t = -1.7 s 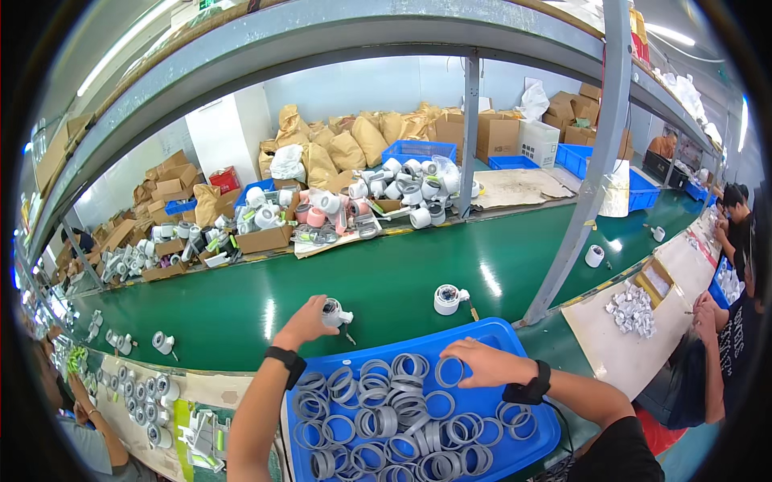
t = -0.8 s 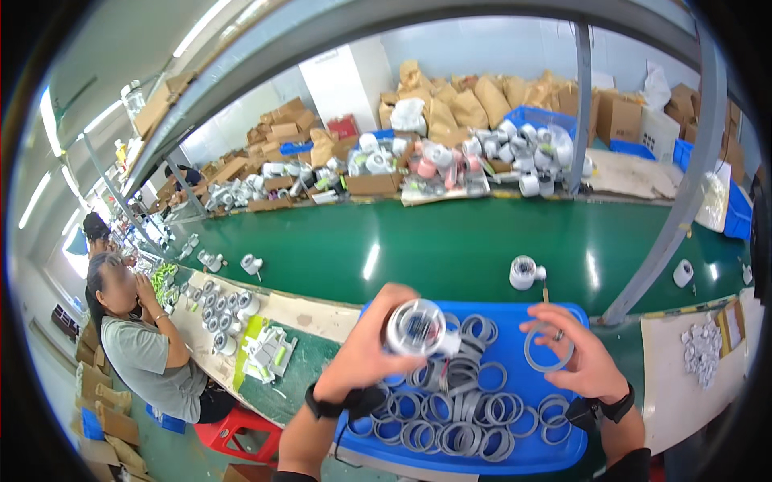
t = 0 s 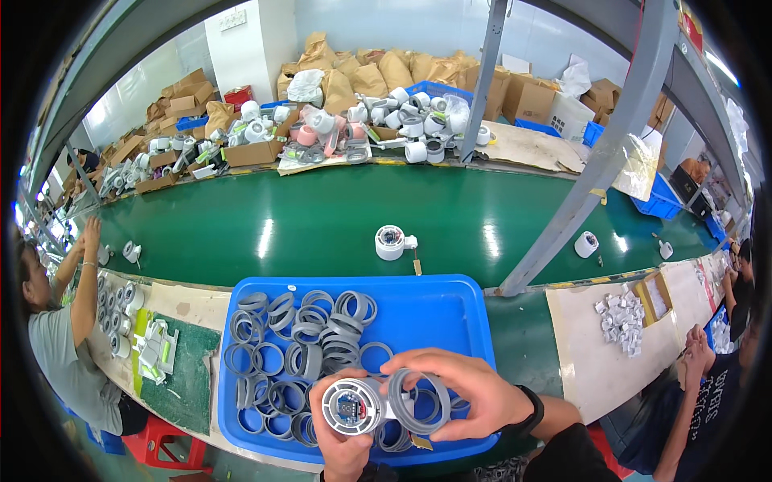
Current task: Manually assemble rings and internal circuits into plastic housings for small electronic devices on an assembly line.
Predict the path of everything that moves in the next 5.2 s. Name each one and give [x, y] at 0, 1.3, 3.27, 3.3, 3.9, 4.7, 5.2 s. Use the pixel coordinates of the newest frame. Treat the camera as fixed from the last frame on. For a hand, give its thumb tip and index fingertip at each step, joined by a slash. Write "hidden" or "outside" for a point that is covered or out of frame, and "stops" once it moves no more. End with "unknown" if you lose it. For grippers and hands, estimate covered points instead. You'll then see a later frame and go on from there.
white plastic housing with circuit: [353, 406] [342, 412] [335, 467] [322, 481] [359, 232] [408, 256] [408, 256]
white plastic housing with circuit: [390, 242] [390, 242] [390, 242] [390, 242] [345, 257] [309, 269] [305, 410]
gray plastic ring: [419, 401] [392, 418] [386, 451] [379, 459] [382, 229] [422, 244] [422, 244]
left hand: [372, 441]/[336, 371] [365, 443]/[317, 379] [375, 448]/[364, 380] [363, 446]/[359, 379] [339, 224]/[330, 204] [310, 292]/[316, 250] [315, 442]/[311, 386]
right hand: [427, 440]/[395, 362] [396, 448]/[381, 401] [374, 471]/[328, 374] [373, 470]/[325, 377] [367, 248]/[389, 212] [390, 335]/[378, 315] [412, 367]/[397, 345]

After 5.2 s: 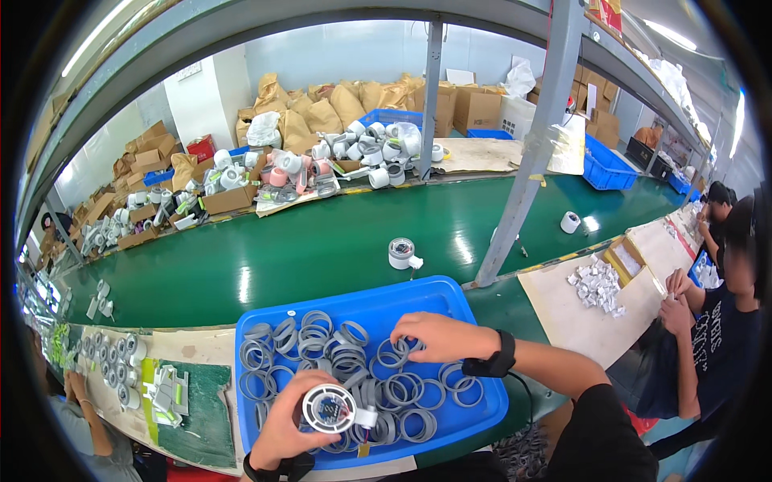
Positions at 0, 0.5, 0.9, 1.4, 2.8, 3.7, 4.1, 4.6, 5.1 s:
white plastic housing with circuit: [329, 410] [344, 435] [363, 455] [371, 442] [358, 421] [413, 443] [368, 315] [374, 246] [343, 258]
gray plastic ring: [393, 352] [383, 364] [409, 408] [425, 409] [410, 432] [423, 451] [388, 310] [357, 272] [341, 252]
left hand: [343, 439]/[330, 387] [366, 465]/[348, 416] outside/[375, 432] [390, 475]/[366, 415] [373, 454]/[344, 399] [435, 458]/[416, 421] [367, 432]/[328, 385] [313, 452]/[285, 428] [336, 451]/[311, 419]
right hand: [414, 362]/[397, 344] [403, 383]/[378, 344] [428, 448]/[385, 394] [469, 414]/[418, 374] [408, 468]/[404, 417] [400, 423]/[377, 400] [401, 348]/[381, 296] [356, 284]/[337, 261] [394, 385]/[373, 367]

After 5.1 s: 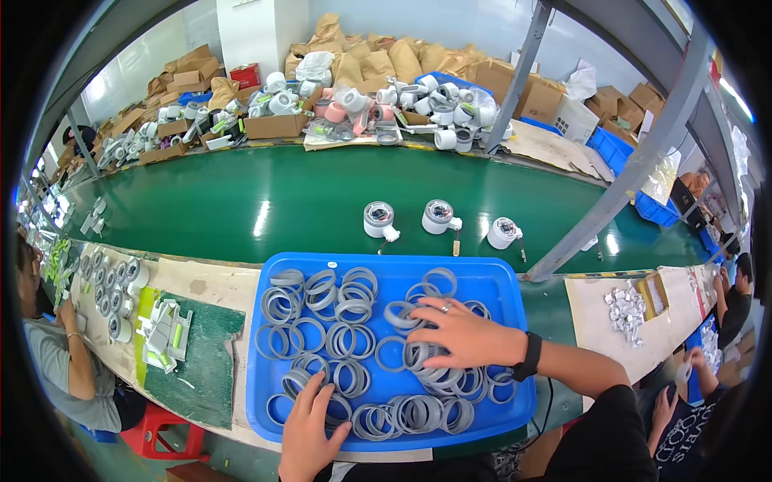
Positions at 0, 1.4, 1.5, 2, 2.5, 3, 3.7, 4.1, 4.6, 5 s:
white plastic housing with gray rim: hidden [204, 395] [204, 395] [204, 395] [203, 366] hidden hidden hidden hidden [456, 421]
gray plastic ring: hidden [448, 425] [444, 432] [445, 436] [449, 421] [447, 402] [481, 394] [496, 390] hidden hidden
left hand: [349, 429]/[331, 390] [403, 445]/[387, 423] [421, 454]/[408, 429] [396, 442]/[365, 419] [213, 388]/[190, 361] [286, 428]/[258, 405] [450, 478]/[459, 452] [431, 456]/[429, 420] [416, 450]/[402, 401] [424, 477]/[411, 414]
right hand: [430, 367]/[412, 344] [456, 409]/[421, 402] [452, 416]/[417, 408] [450, 459]/[415, 415] [459, 442]/[426, 403] [445, 434]/[430, 380] [462, 406]/[456, 380] [479, 400]/[472, 377] [437, 460]/[409, 442] [449, 448]/[428, 425]

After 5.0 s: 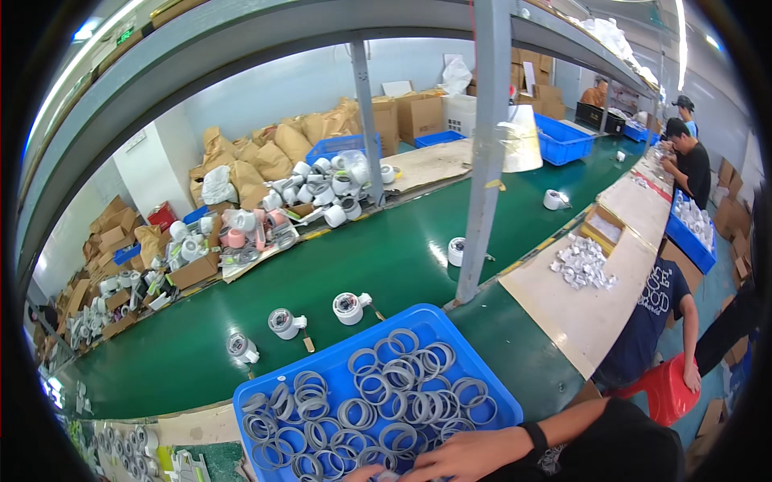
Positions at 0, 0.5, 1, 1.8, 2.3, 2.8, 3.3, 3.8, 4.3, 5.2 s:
white plastic housing with circuit: [241, 349] [241, 349] [241, 349] [241, 349] [241, 349] [241, 349] [206, 362] [203, 364] stops
white plastic housing with circuit: [349, 308] [349, 308] [349, 308] [349, 308] [349, 308] [349, 308] [349, 308] [349, 308] [287, 327] [395, 431]
white plastic housing with gray rim: [386, 476] [537, 332] [552, 321] [600, 309] [618, 279] [623, 251] stops
gray plastic ring: [238, 345] [238, 345] [238, 345] [238, 345] [238, 345] [238, 345] [215, 354] [196, 361] stops
gray plastic ring: hidden hidden hidden hidden hidden [613, 278] [581, 295] [520, 318] [535, 332] [469, 394]
left hand: outside/[385, 474] outside/[276, 471] [230, 406]/[227, 394] unknown
right hand: outside/[412, 475] [545, 349]/[541, 315] [528, 345]/[531, 316] [590, 323]/[602, 305] [610, 288]/[619, 279] [618, 272]/[614, 269] [598, 296]/[582, 275] [517, 350]/[505, 302] [528, 366]/[519, 315] [485, 454]/[448, 388]

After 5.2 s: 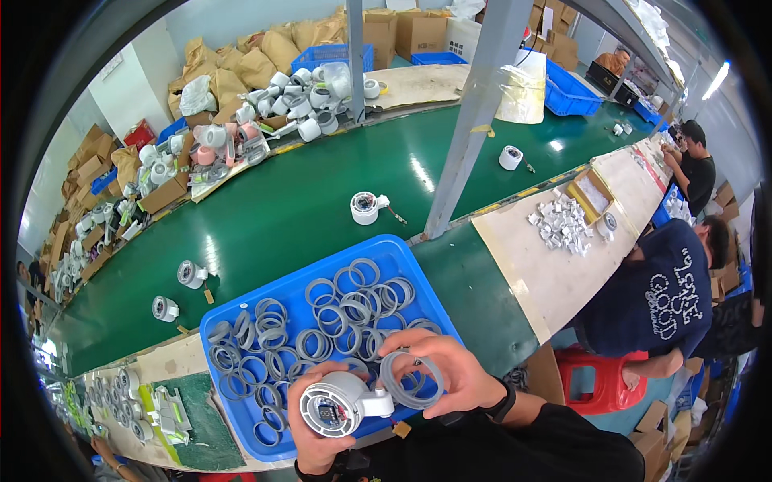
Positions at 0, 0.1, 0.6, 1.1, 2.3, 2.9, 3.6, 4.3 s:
white plastic housing with circuit: [334, 405] [340, 401] [366, 401] [361, 396] [321, 348] [227, 253] [194, 270] [194, 270]
white plastic housing with circuit: [364, 207] [364, 207] [364, 207] [364, 207] [364, 207] [364, 207] [282, 311] [352, 386]
gray plastic ring: [411, 377] [418, 372] [419, 381] [411, 390] [329, 347] [223, 251] [189, 267] [189, 267]
left hand: [357, 442]/[317, 366] [361, 434]/[318, 364] [386, 437]/[344, 364] [377, 433]/[339, 359] [334, 366]/[312, 320] [272, 242]/[254, 211] [297, 345]/[282, 287] [374, 414]/[343, 350]
right hand: [426, 420]/[398, 349] [427, 421]/[414, 352] [428, 428]/[435, 376] [424, 441]/[425, 392] [399, 352]/[383, 303] [436, 325]/[429, 307] [409, 310]/[383, 289] [437, 381]/[399, 318]

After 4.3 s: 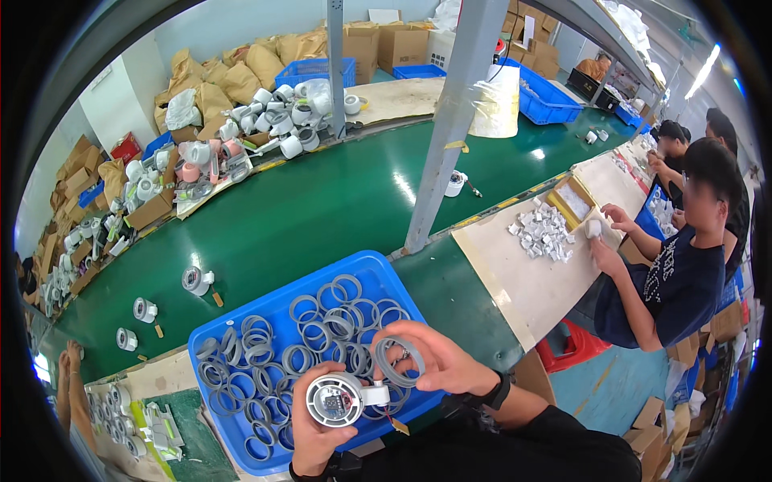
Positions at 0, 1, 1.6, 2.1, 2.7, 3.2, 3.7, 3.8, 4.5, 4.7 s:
white plastic housing with circuit: [335, 400] [351, 399] [350, 387] [390, 405] [246, 270] [235, 272] stops
white plastic housing with circuit: [455, 183] [455, 183] [455, 183] [455, 183] [455, 183] [455, 183] [441, 196] [468, 208] [343, 413] [348, 410]
gray plastic ring: [399, 360] [404, 395] [363, 387] [397, 407] [242, 266] [231, 268] stops
gray plastic ring: hidden hidden hidden hidden [389, 323] [451, 235] [441, 268] [437, 276] [397, 380] [396, 380]
left hand: [358, 426]/[325, 365] [373, 431]/[335, 365] [387, 398]/[340, 363] [401, 410]/[393, 376] [250, 282]/[236, 255] [262, 417]/[258, 381] [313, 412]/[304, 388] [320, 416]/[309, 391] [355, 425]/[301, 375] [367, 434]/[319, 374]
right hand: [417, 392]/[377, 332] [413, 434]/[413, 384] [380, 414]/[368, 407] [380, 372]/[353, 358] [398, 343]/[377, 314] [454, 251]/[442, 218] [428, 202]/[427, 187] [449, 218]/[449, 196] [405, 421]/[374, 350] [415, 423]/[388, 355]

